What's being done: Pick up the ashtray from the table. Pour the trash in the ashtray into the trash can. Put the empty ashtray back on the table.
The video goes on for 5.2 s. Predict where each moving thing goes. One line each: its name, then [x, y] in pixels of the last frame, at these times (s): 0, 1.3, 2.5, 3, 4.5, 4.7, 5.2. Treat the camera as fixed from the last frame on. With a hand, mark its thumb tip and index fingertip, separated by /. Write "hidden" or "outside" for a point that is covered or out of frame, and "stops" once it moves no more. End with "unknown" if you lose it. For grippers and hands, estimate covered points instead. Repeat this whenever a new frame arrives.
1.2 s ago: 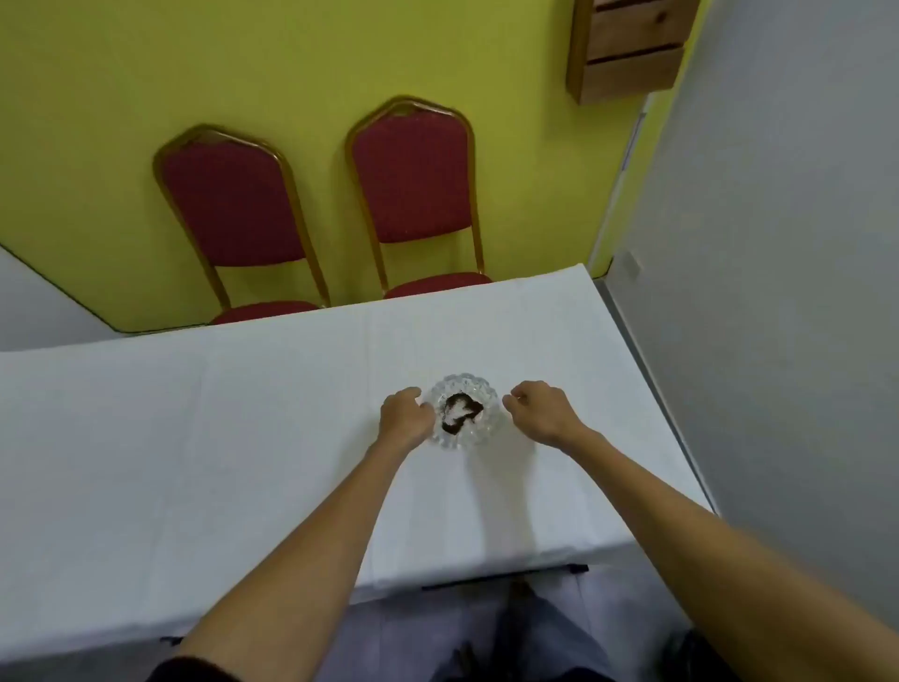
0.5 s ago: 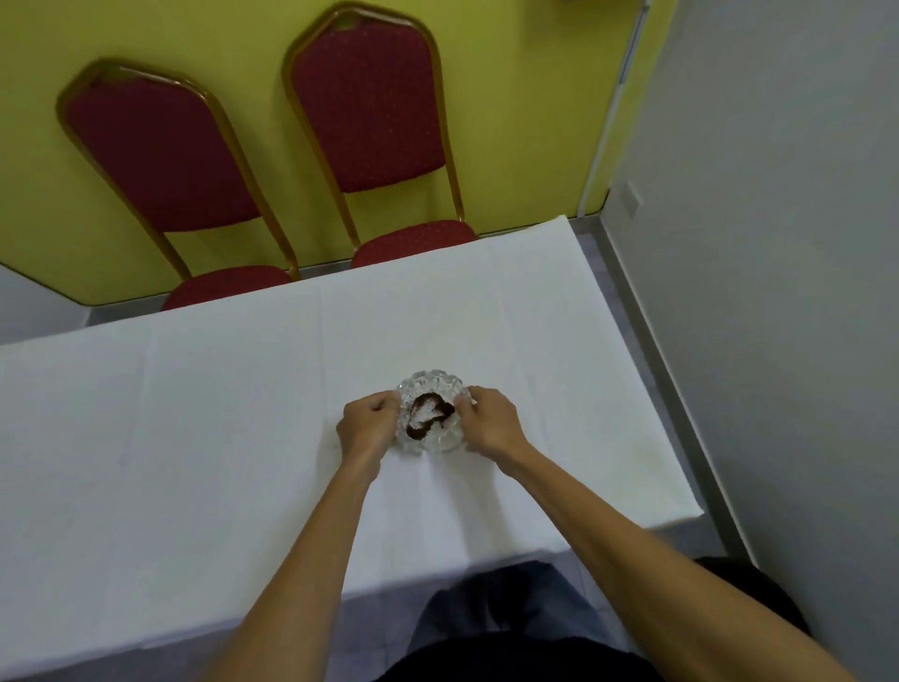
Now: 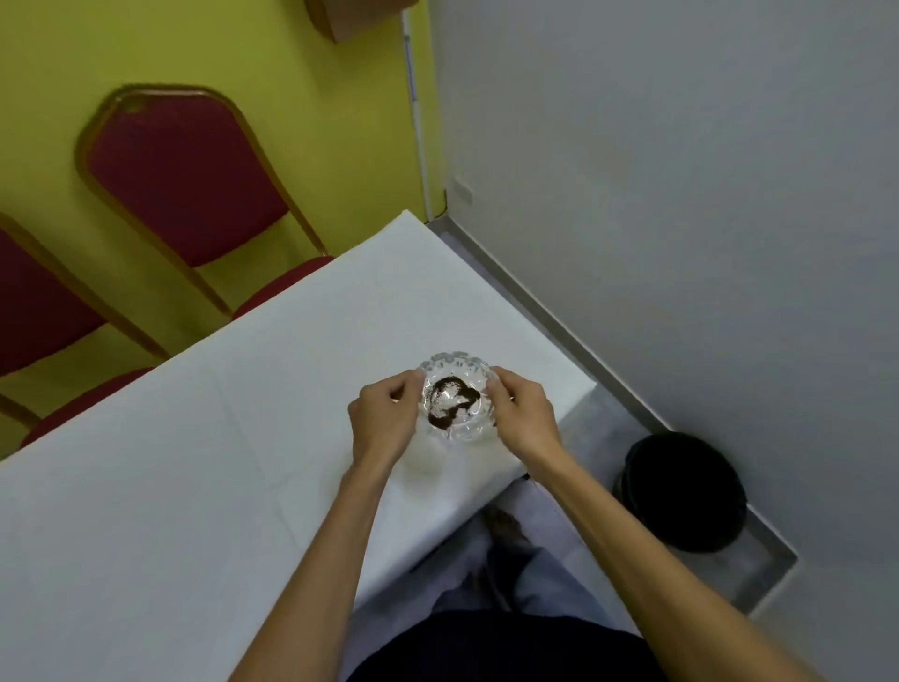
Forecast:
clear glass ashtray: [455, 397] [725, 514] [664, 489] [656, 485] [782, 535] [803, 537] [622, 473]
left hand: [419, 368]/[410, 406] [718, 478]/[715, 485] [646, 463]/[645, 444] [646, 462]/[646, 444] [750, 512]/[764, 509] [773, 501]/[780, 497] [582, 442]/[607, 447]
right hand: [494, 377]/[478, 388] [761, 529]/[763, 511] [679, 495]/[672, 494] [669, 492]/[661, 492] [779, 557]/[776, 542] [875, 567]/[860, 553] [672, 470]/[649, 461]

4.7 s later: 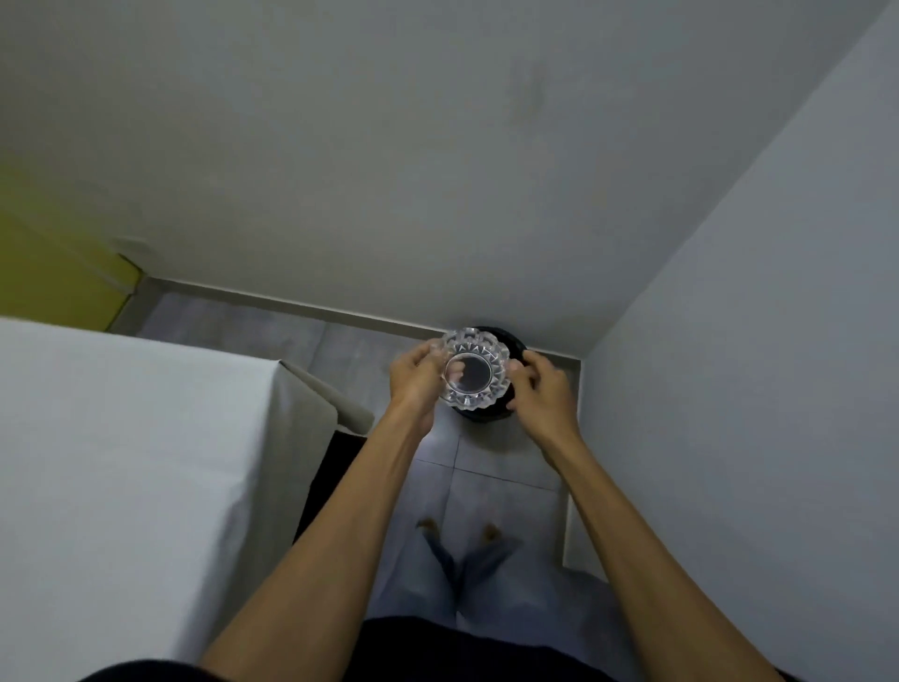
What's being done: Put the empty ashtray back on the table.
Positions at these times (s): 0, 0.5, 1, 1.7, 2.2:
clear glass ashtray: [473, 370] [292, 431] [82, 575] outside outside
left hand: [446, 358]/[451, 351] [244, 432]/[263, 422] [19, 622]/[19, 600] outside outside
right hand: [506, 359]/[512, 352] [328, 399]/[307, 405] [104, 533]/[105, 520] [11, 530]/outside [16, 536]/[6, 539]

